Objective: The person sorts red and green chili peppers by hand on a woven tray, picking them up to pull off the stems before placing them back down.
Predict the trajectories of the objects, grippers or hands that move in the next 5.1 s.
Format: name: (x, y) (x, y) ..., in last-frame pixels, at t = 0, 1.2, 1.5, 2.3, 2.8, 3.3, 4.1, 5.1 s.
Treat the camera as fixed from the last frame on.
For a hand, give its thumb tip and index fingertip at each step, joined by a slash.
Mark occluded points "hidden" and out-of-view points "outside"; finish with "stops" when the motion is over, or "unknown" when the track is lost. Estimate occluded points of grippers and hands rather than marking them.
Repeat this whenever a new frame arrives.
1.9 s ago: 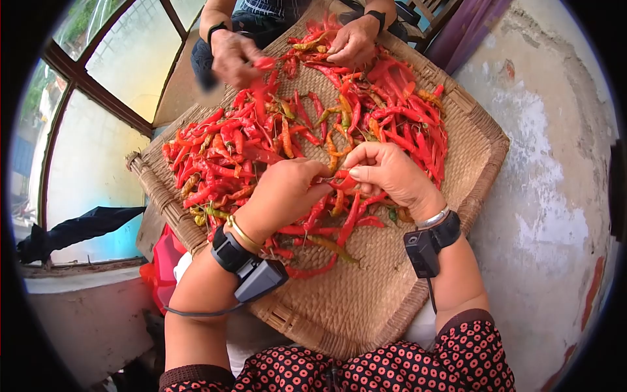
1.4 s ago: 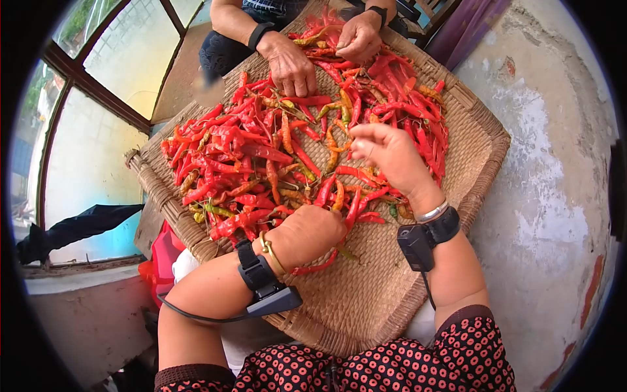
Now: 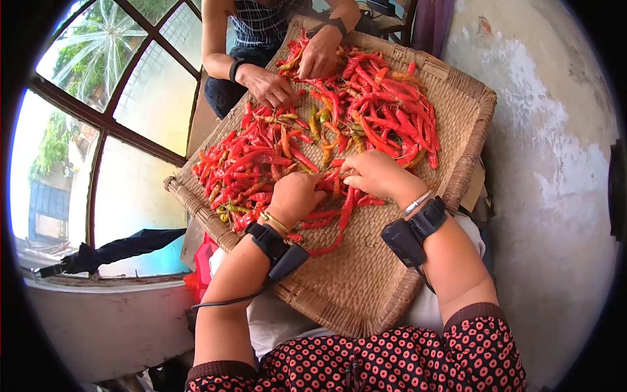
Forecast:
small orange chili pepper: (335, 186) (332, 168) (332, 156) hidden hidden hidden hidden hidden
long red chili pepper: (347, 208) (347, 208) (347, 208) (342, 177) (311, 132) (313, 138) (313, 138) hidden
left hand: (326, 194)/(315, 187) (332, 186)/(324, 180) (324, 172)/(328, 170) (331, 188)/(331, 183) (313, 152)/(309, 134) (328, 187)/(326, 178) (313, 179)/(311, 165) (316, 175)/(311, 152)
right hand: (346, 179)/(346, 167) (340, 167)/(341, 157) (338, 169)/(338, 158) (341, 191)/(337, 181) (336, 181)/(335, 167) (338, 189)/(337, 174) (350, 158)/(350, 138) (345, 141)/(338, 134)

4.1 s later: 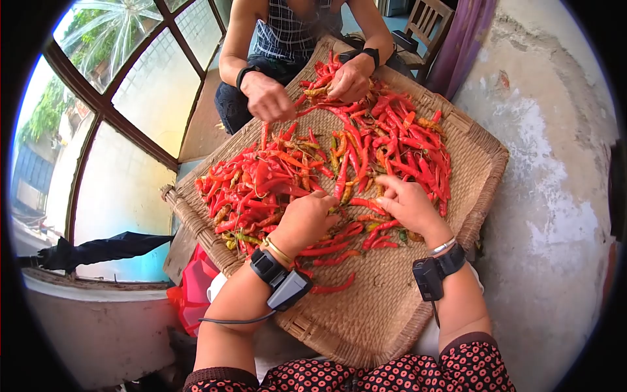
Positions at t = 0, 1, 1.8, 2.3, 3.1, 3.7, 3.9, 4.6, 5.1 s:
slender red chili pepper: (367, 205) (367, 205) (325, 202) (339, 201) (371, 182) hidden hidden hidden hidden
wrinkled yellow chili pepper: hidden hidden hidden hidden hidden hidden hidden (348, 194) (335, 150)
left hand: (336, 218)/(334, 203) (338, 214)/(335, 190) (305, 204)/(304, 200) (348, 215)/(342, 200) (336, 237)/(327, 231) (316, 183)/(314, 169) (305, 183)/(305, 166) (341, 201)/(335, 196) (309, 193)/(307, 186)
right hand: (378, 203)/(378, 182) (375, 185)/(368, 177) (359, 200)/(357, 188) (348, 206)/(342, 200) (389, 167)/(386, 166) (358, 200)/(350, 190) (354, 206)/(348, 194) (356, 195)/(356, 194) (357, 199)/(354, 183)

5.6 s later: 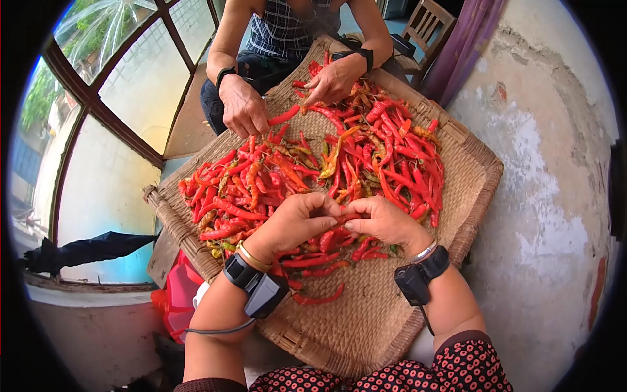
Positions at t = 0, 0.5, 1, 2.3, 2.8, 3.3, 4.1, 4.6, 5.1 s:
plump red chili pepper: hidden hidden (343, 209) (363, 157) (356, 151) hidden hidden hidden hidden
thin orange-red chili pepper: hidden hidden hidden hidden hidden hidden (347, 220) (359, 167) hidden
left hand: (336, 222)/(337, 217) (334, 244)/(323, 230) (329, 238)/(321, 227) (322, 229)/(315, 216) (312, 249)/(306, 239) (332, 259)/(325, 248) (338, 228)/(336, 219) (337, 243)/(330, 232) (340, 266)/(331, 257)
right hand: (346, 222)/(336, 212) (356, 206)/(355, 193) (353, 233)/(353, 226) (361, 191)/(357, 187) (355, 233)/(350, 219) (359, 239)/(359, 236) (353, 226)/(352, 218) (382, 171)/(378, 160) (351, 224)/(348, 211)

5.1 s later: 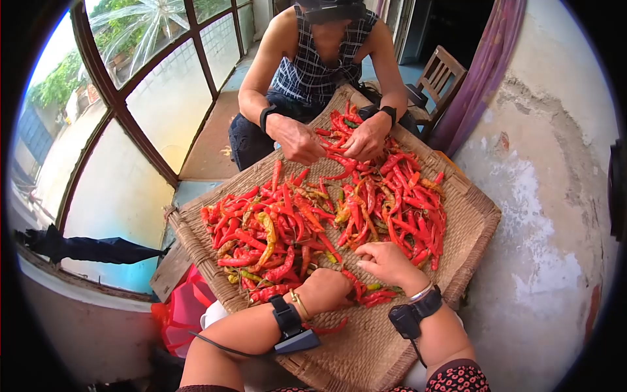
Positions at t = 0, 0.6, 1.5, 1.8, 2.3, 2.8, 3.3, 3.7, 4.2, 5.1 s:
bright red chili pepper: hidden hidden (353, 260) (379, 219) (386, 215) hidden hidden hidden hidden hidden
short red chili pepper: hidden hidden hidden hidden hidden (348, 267) (351, 259) (343, 253) hidden hidden
left hand: (347, 301)/(339, 292) (356, 285)/(356, 279) (351, 256)/(352, 250) (356, 267)/(349, 246) (340, 287)/(343, 267) (346, 259)/(347, 254) (346, 250)/(346, 247) (337, 254)/(336, 243) (343, 282)/(343, 263) (326, 262)/(332, 249)
right hand: (360, 264)/(359, 252) (358, 262)/(354, 254) (349, 276)/(342, 259) (377, 236)/(370, 227) (357, 265)/(353, 252) (353, 276)/(348, 265) (353, 266)/(346, 270) (374, 233)/(366, 231) (350, 262)/(346, 247) (356, 252)/(351, 243)

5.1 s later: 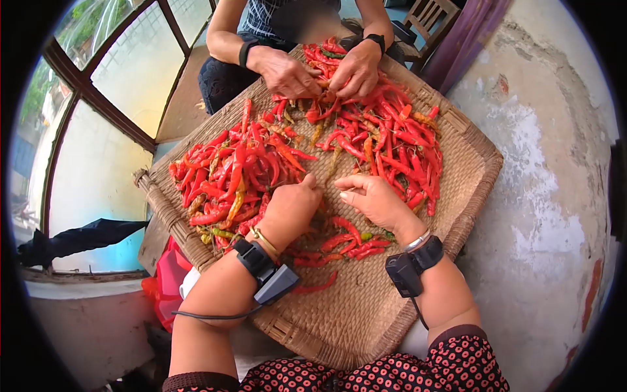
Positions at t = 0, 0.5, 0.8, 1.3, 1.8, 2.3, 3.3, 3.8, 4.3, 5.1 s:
yellow-green chili pepper: hidden (354, 195) (370, 153) (352, 170) stops
straight red chili pepper: (321, 191) (326, 195) (307, 184) (336, 190) hidden hidden hidden hidden hidden hidden
left hand: (308, 210)/(314, 193) (332, 198)/(332, 192) (311, 171)/(314, 174) (325, 179)/(327, 189) (337, 218)/(321, 218) (338, 187)/(335, 200) (325, 182)/(332, 183) (316, 194)/(315, 187) (349, 239)/(353, 213) (274, 175)/(260, 159)
right hand: (341, 196)/(335, 185) (345, 200)/(338, 190) (370, 170)/(362, 155) (346, 204)/(346, 200) (351, 193)/(349, 180) (342, 206)/(347, 212) (346, 203)/(341, 198) (361, 196)/(355, 190) (356, 188)/(356, 180) (366, 175)/(356, 160)

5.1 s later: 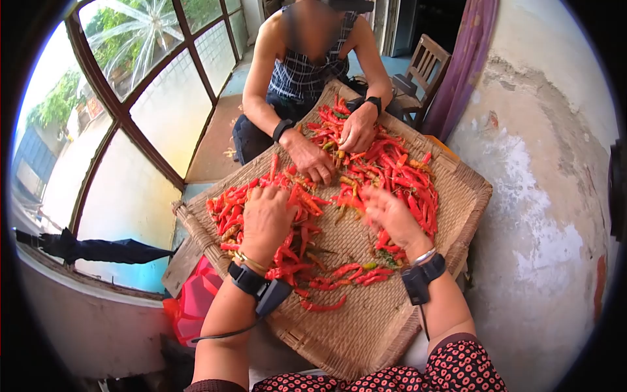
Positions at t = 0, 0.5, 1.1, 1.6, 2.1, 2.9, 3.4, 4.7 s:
left hand: (296, 211)/(285, 199) (300, 240)/(305, 213) (338, 243)/(342, 230) (323, 230)/(316, 219) (314, 222)/(309, 216) (311, 232)/(311, 228) (331, 252)/(341, 245) (334, 267)/(326, 254)
right hand: (365, 210)/(358, 200) (357, 222)/(355, 216) (344, 242)/(337, 230) (370, 205)/(370, 195) (348, 238)/(348, 227) (347, 242)/(345, 228) (343, 241)/(331, 224) (348, 268)/(345, 253)

